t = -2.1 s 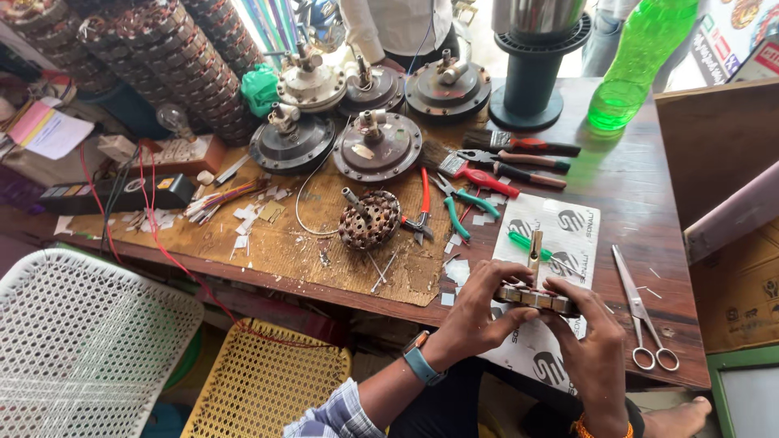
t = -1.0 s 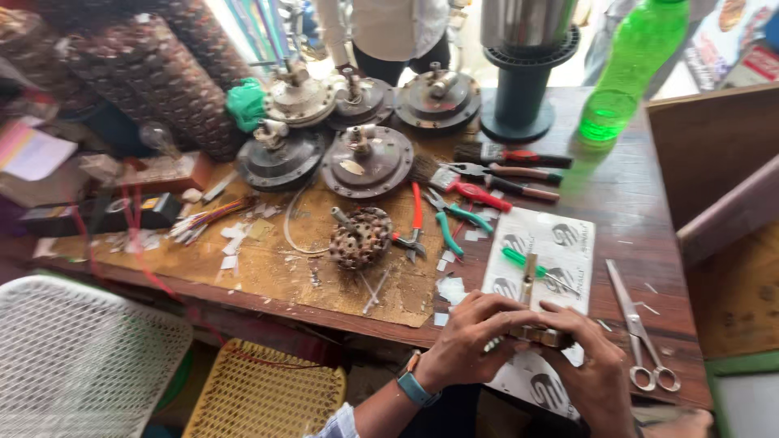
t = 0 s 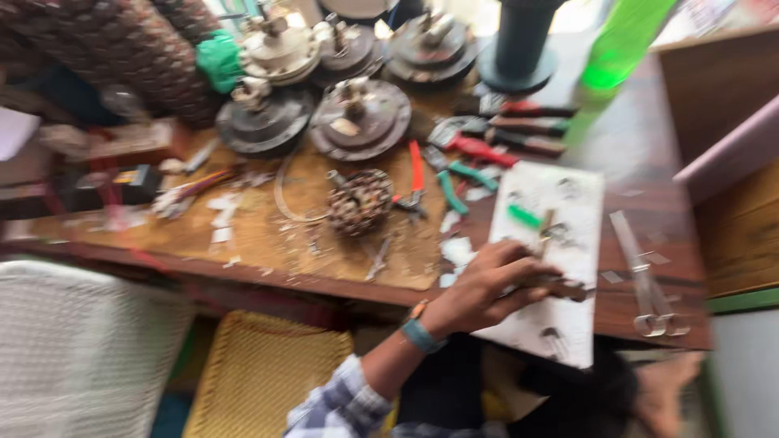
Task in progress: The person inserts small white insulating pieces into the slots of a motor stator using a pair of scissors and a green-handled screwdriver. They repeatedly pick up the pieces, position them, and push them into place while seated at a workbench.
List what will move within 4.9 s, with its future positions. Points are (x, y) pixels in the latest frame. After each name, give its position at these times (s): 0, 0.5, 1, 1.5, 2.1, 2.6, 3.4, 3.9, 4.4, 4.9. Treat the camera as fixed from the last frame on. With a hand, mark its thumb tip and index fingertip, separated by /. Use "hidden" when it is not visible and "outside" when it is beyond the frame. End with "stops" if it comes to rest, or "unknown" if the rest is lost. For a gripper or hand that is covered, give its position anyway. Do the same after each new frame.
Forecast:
copper-wound motor stator with shaft: (550, 285) (527, 280) (532, 277) (535, 275) (530, 269) (529, 280) (528, 284) (525, 271) (542, 241) (526, 238)
left hand: (544, 297)/(558, 268) (519, 290)/(534, 258) (525, 282)/(535, 249) (529, 280)/(539, 250) (530, 283)/(537, 245) (532, 296)/(539, 257) (520, 304)/(529, 268) (524, 287)/(514, 259) (534, 264)/(552, 235) (525, 256)/(542, 244)
right hand: (586, 321)/(594, 300) (642, 319)/(632, 302) (644, 300)/(645, 283) (606, 250)/(608, 239) (630, 248)/(631, 239) (659, 241)/(651, 236) (649, 273)/(641, 262) (653, 270)/(645, 262) (663, 272)/(658, 262) (646, 265)/(643, 262)

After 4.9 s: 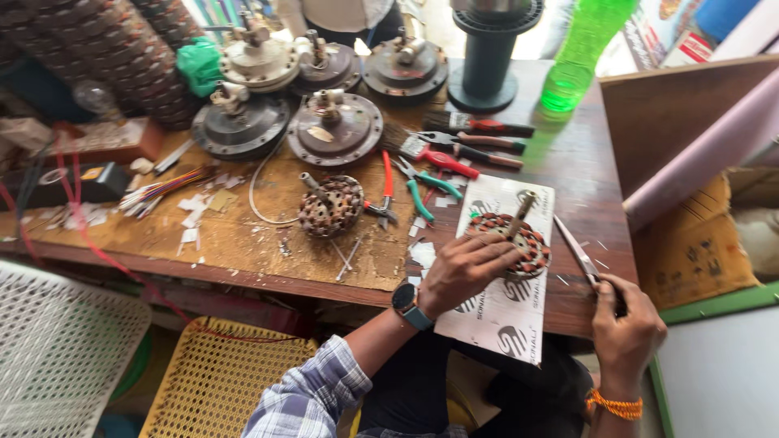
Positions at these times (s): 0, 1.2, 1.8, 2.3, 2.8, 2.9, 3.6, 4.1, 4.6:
copper-wound motor stator with shaft: (508, 246) (503, 252) (502, 248) (518, 248) (517, 235) (519, 236) (495, 243) (514, 271) (512, 269)
green-handled screwdriver: (476, 214) (476, 214) (476, 214) (476, 214) (476, 214) (476, 214) (571, 244) (583, 240) (538, 229)
left hand: (505, 262)/(521, 251) (493, 277)/(520, 257) (496, 272)/(516, 252) (501, 279)/(521, 260) (508, 246)/(510, 222) (508, 244)/(509, 217) (483, 253)/(483, 222) (504, 281)/(507, 247) (513, 288)/(518, 249)
right hand: (607, 281)/(605, 279) (611, 288)/(607, 286) (613, 283)/(609, 280) (634, 302)/(629, 298) (623, 312)/(619, 310) (623, 315)/(618, 312) (574, 271)/(576, 249) (642, 280)/(633, 268) (591, 267)/(590, 252)

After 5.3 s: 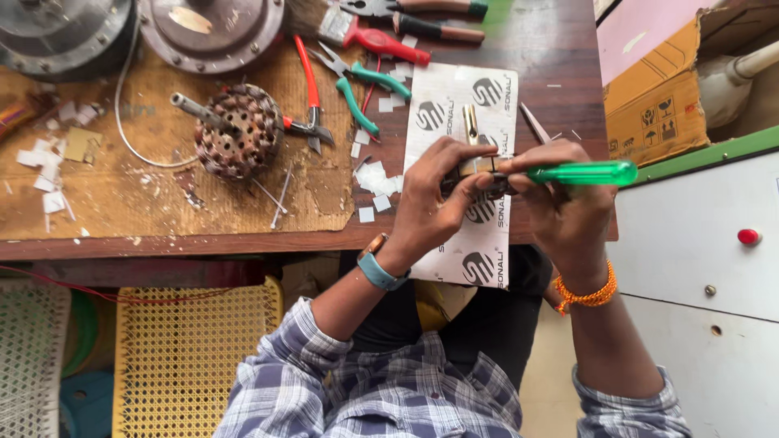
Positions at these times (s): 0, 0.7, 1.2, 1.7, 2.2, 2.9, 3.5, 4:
copper-wound motor stator with shaft: (487, 174) (486, 173) (486, 169) (488, 188) (490, 195) (476, 175) (473, 168) (459, 174)
green-handled screwdriver: (554, 174) (559, 184) (586, 141) (615, 130) (590, 125) (587, 131) (539, 153) (514, 118)
left hand: (489, 175)/(493, 147) (486, 176)/(491, 148) (479, 179)/(477, 140) (488, 208)/(469, 154) (487, 212)/(481, 180) (460, 197)/(478, 167) (480, 228)/(491, 173) (304, 206)/(306, 197)
right hand: (506, 166)/(522, 152) (516, 181)/(531, 170) (571, 152)/(561, 134) (617, 125)/(593, 126) (579, 122)/(562, 128) (588, 137)/(554, 149) (546, 158)/(551, 134) (487, 180)/(488, 136)

